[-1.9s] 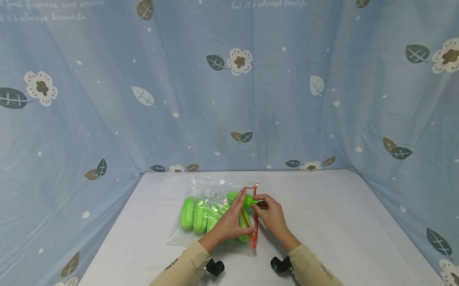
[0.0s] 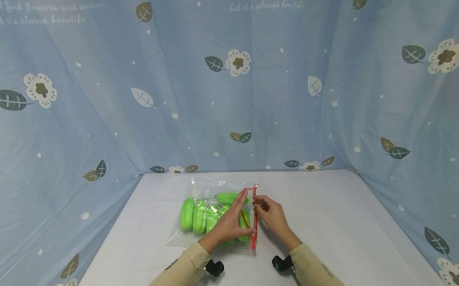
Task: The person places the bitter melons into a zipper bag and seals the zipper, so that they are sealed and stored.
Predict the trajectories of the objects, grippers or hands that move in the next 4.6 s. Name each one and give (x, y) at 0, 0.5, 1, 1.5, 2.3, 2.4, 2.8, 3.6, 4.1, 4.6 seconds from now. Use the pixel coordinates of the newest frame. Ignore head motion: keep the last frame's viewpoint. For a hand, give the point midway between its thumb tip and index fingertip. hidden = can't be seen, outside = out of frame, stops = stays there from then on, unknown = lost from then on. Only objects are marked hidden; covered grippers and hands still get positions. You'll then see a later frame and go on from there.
right hand: (251, 204) (259, 202) (264, 201) (264, 199) (260, 192) (260, 192) (259, 189) (255, 188) stops

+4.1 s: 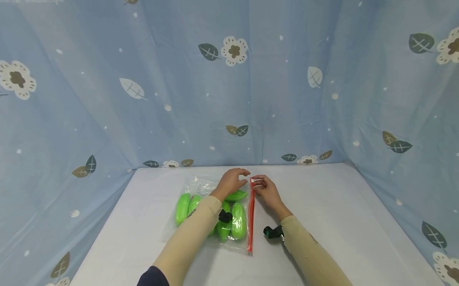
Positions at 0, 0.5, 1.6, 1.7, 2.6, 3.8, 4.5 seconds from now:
right hand: (251, 184) (248, 185) (247, 191) (247, 191) (245, 193) (245, 209) (245, 223)

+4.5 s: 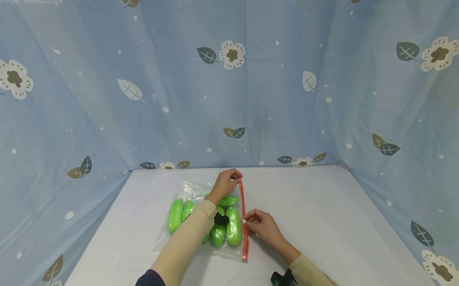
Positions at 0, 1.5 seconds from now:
right hand: (242, 224) (243, 252)

